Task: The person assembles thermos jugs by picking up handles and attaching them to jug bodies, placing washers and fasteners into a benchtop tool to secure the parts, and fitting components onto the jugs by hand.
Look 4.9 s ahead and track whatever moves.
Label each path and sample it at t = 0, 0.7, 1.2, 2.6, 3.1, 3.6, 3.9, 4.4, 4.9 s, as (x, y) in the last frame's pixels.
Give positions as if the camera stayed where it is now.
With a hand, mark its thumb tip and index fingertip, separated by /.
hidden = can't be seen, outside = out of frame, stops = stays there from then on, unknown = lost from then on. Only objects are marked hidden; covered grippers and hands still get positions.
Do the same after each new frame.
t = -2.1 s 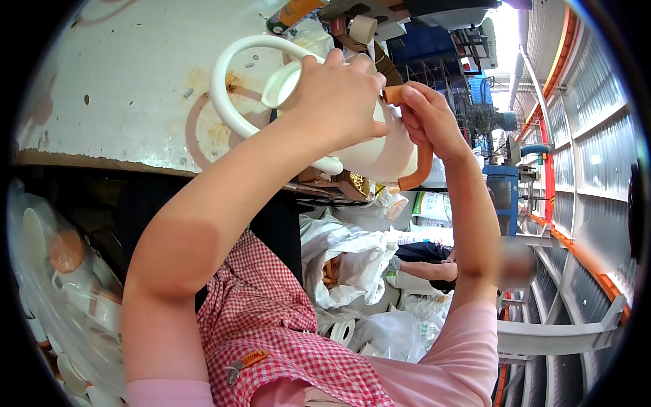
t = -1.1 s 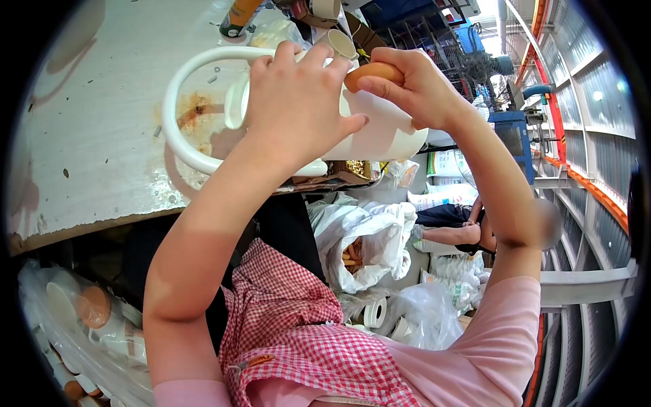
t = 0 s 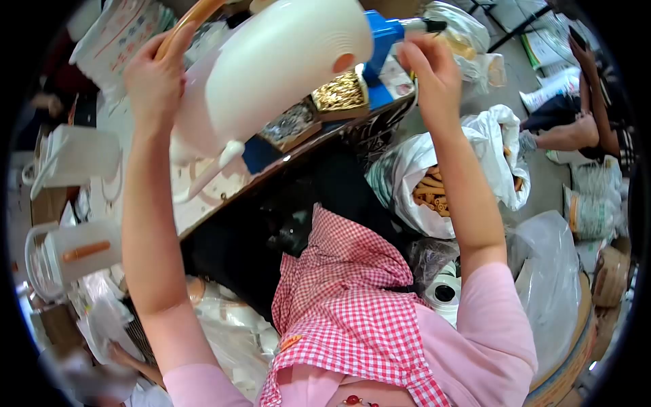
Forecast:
white thermos jug body: (275, 71) (179, 227) (193, 225) (193, 224) (189, 223) (184, 224) (185, 224) (132, 168) (159, 125)
orange jug handle: (191, 18) (104, 222) (134, 222) (135, 218) (136, 218) (135, 220) (135, 218) (86, 154) (116, 112)
small brass screw: hidden hidden (281, 71) (173, 99) (173, 99) (173, 99) (173, 99) hidden hidden
left hand: (195, 29)/(189, 36) (104, 260)/(115, 270) (129, 258)/(128, 253) (127, 254)/(128, 250) (129, 252)/(129, 247) (130, 254)/(129, 250) (132, 251)/(129, 248) (78, 192)/(71, 193) (108, 142)/(99, 144)
right hand: (410, 46)/(406, 42) (332, 85)/(333, 84) (289, 73)/(289, 68) (268, 125)/(266, 123) (192, 88)/(184, 84) (182, 90)/(173, 93) (188, 92)/(179, 94) (169, 123)/(173, 115) (212, 84)/(211, 81)

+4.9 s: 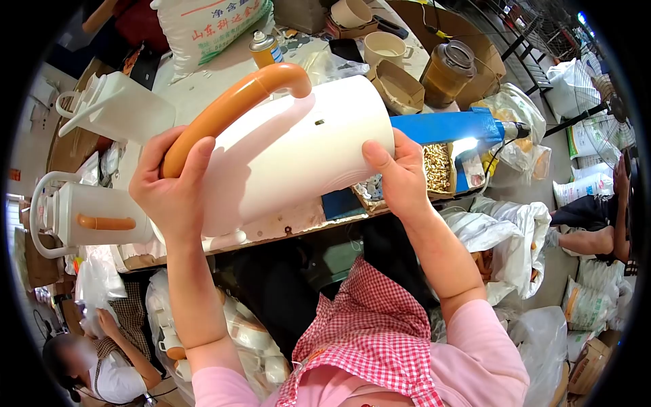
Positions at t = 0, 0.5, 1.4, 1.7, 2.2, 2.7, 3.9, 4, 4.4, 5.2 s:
white thermos jug body: (290, 153) (291, 159) (291, 177) (291, 175) (293, 173) (288, 174) (235, 278) (275, 260) (385, 322) (385, 306)
orange jug handle: (230, 105) (263, 93) (300, 110) (304, 110) (305, 113) (305, 114) (167, 296) (198, 342) (342, 359) (350, 338)
left hand: (208, 138)/(189, 132) (254, 107)/(235, 117) (318, 109)/(291, 112) (317, 115)/(299, 110) (323, 120)/(293, 115) (326, 121)/(288, 119) (212, 294)/(181, 241) (250, 335)/(219, 288) (340, 350)/(346, 327) (351, 337)/(350, 306)
right hand: (371, 141)/(356, 129) (362, 137)/(349, 135) (369, 132)/(352, 127) (367, 132)/(351, 125) (366, 132)/(352, 125) (365, 133)/(350, 128) (497, 330)/(501, 337) (496, 332)/(490, 330) (493, 309)/(487, 310) (501, 339)/(499, 347)

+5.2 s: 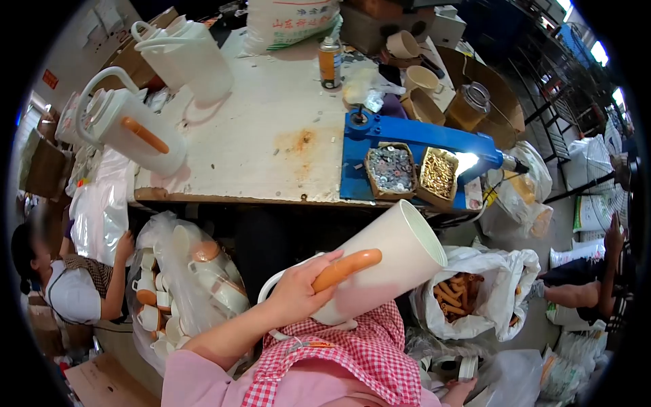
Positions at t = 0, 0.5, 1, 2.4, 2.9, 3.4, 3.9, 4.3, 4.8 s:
white thermos jug body: (376, 265) (388, 273) (376, 272) (148, 142) (162, 121) stops
orange jug handle: (344, 268) (346, 273) (336, 282) (150, 149) (143, 150) (137, 151) stops
white round jug base cap: (463, 368) (501, 286) (436, 240) (189, 171) hidden hidden hidden hidden hidden
white thermos jug body: (193, 61) (193, 61) (193, 61) (193, 61) (198, 64) outside (321, 290) (320, 272) (306, 291)
left hand: (338, 287)/(346, 256) (331, 293)/(341, 266) (325, 301)/(334, 266) (177, 174)/(177, 171) (179, 40)/(177, 28) (109, 5)/(109, 4) (250, 270)/(249, 248) (268, 324)/(253, 280) (226, 303)/(242, 262)
right hand: (472, 371)/(467, 382) (483, 308)/(510, 293) (431, 281)/(445, 240) (407, 216)/(388, 221) (348, 227)/(339, 231) (297, 165)/(347, 121) (393, 284)/(386, 287) (432, 167)/(434, 166) (438, 169)/(438, 167)

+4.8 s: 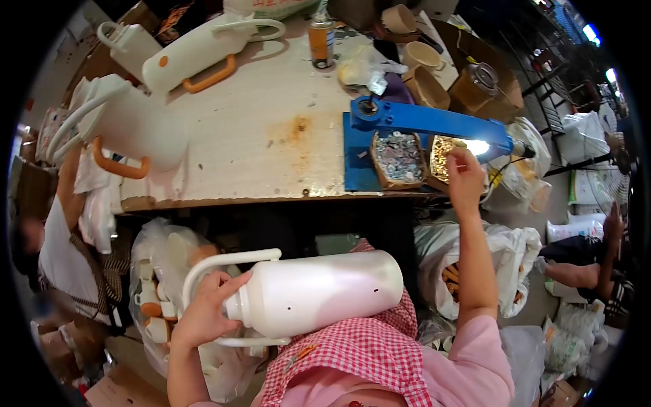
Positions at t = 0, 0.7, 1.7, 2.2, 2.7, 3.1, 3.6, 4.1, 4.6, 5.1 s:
white thermos jug body: (317, 292) (331, 289) (329, 285) (332, 284) (331, 283) (311, 274) (294, 136) (398, 129) (400, 127) (404, 132)
small brass screw: (448, 154) (370, 95) (372, 94) (372, 94) (372, 94) (372, 94) hidden hidden hidden hidden
small metal washer: hidden hidden hidden (387, 91) (371, 87) (371, 91) hidden hidden hidden hidden
left hand: (239, 322)/(251, 278) (246, 314)/(260, 266) (256, 295)/(250, 267) (255, 287)/(250, 263) (252, 284)/(249, 261) (218, 276)/(219, 261) (161, 159)/(169, 142) (294, 98)/(304, 88) (301, 94)/(312, 84) (307, 95)/(319, 88)
right hand: (450, 158)/(450, 155) (377, 87)/(372, 86) (388, 158)/(388, 156) (393, 99)/(395, 93) (380, 91)/(381, 92) (407, 119)/(411, 120) (398, 120)/(391, 109) (484, 146)/(482, 136) (485, 145)/(483, 135) (486, 140)/(480, 136)

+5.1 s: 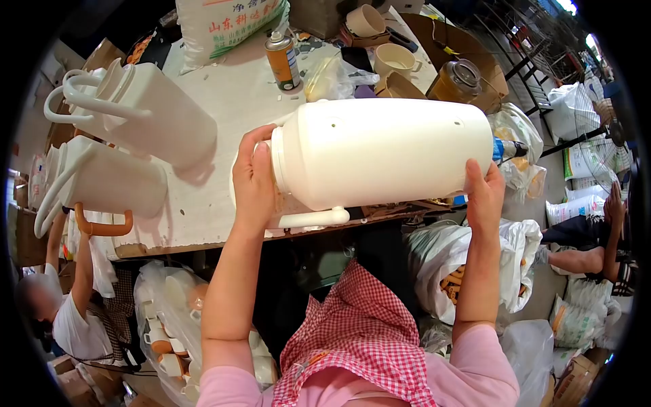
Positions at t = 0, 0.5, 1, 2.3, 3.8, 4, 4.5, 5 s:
white thermos jug body: (381, 153) (386, 165) (401, 157) (401, 147) (366, 178) (370, 171) (373, 175) (401, 162)
orange jug handle: hidden hidden hidden (506, 264) (337, 117) (337, 114) (340, 111) (407, 99)
left hand: (262, 143)/(277, 129) (267, 145)/(286, 139) (341, 128)/(334, 100) (329, 136)/(329, 103) (347, 161)/(321, 114) (348, 159)/(321, 111) (350, 158)/(322, 111) (372, 143)/(350, 107)
right hand: (472, 158)/(465, 150) (470, 157)/(459, 154) (513, 221)/(497, 223) (500, 264)/(506, 260) (317, 130)/(349, 109) (317, 131)/(351, 107) (318, 133)/(353, 110) (494, 130)/(488, 126)

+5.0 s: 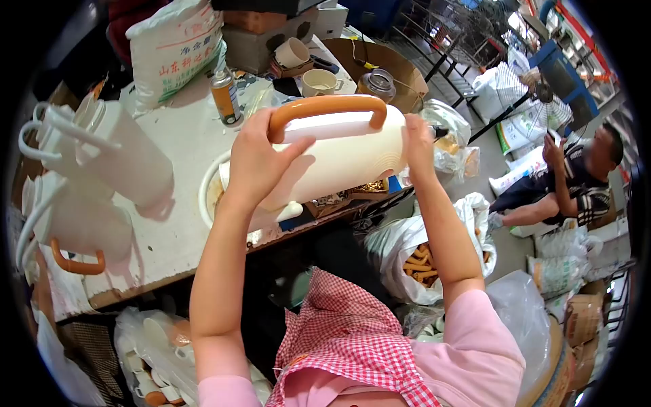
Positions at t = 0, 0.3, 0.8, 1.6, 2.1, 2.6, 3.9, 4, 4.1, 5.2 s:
white thermos jug body: (334, 158) (343, 153) (304, 154) (230, 266) (231, 267) (211, 289) (213, 279) (216, 271) (223, 267) (223, 258)
orange jug handle: (328, 105) (339, 92) (280, 76) (166, 246) (174, 251) (172, 257) (172, 255) (173, 254) (174, 252) (158, 239)
small brass screw: hidden hidden hidden (372, 170) (274, 140) (276, 145) stops
small metal washer: hidden hidden hidden hidden hidden hidden hidden hidden (291, 164) (274, 138)
left hand: (307, 142)/(287, 120) (323, 102)/(300, 98) (253, 91)/(237, 97) (151, 275)/(145, 276) (162, 280)/(150, 278) (178, 274)/(161, 270) (173, 276)/(154, 272) (169, 279)/(151, 274) (165, 285)/(149, 279) (148, 272)/(141, 270)
right hand: (406, 116)/(402, 116) (396, 119)/(386, 117) (417, 132)/(405, 139) (374, 175)/(374, 170) (281, 137)/(278, 134) (290, 130)/(284, 128) (324, 186)/(320, 183) (321, 187)/(316, 184) (301, 167)/(296, 164) (294, 151)/(284, 143)

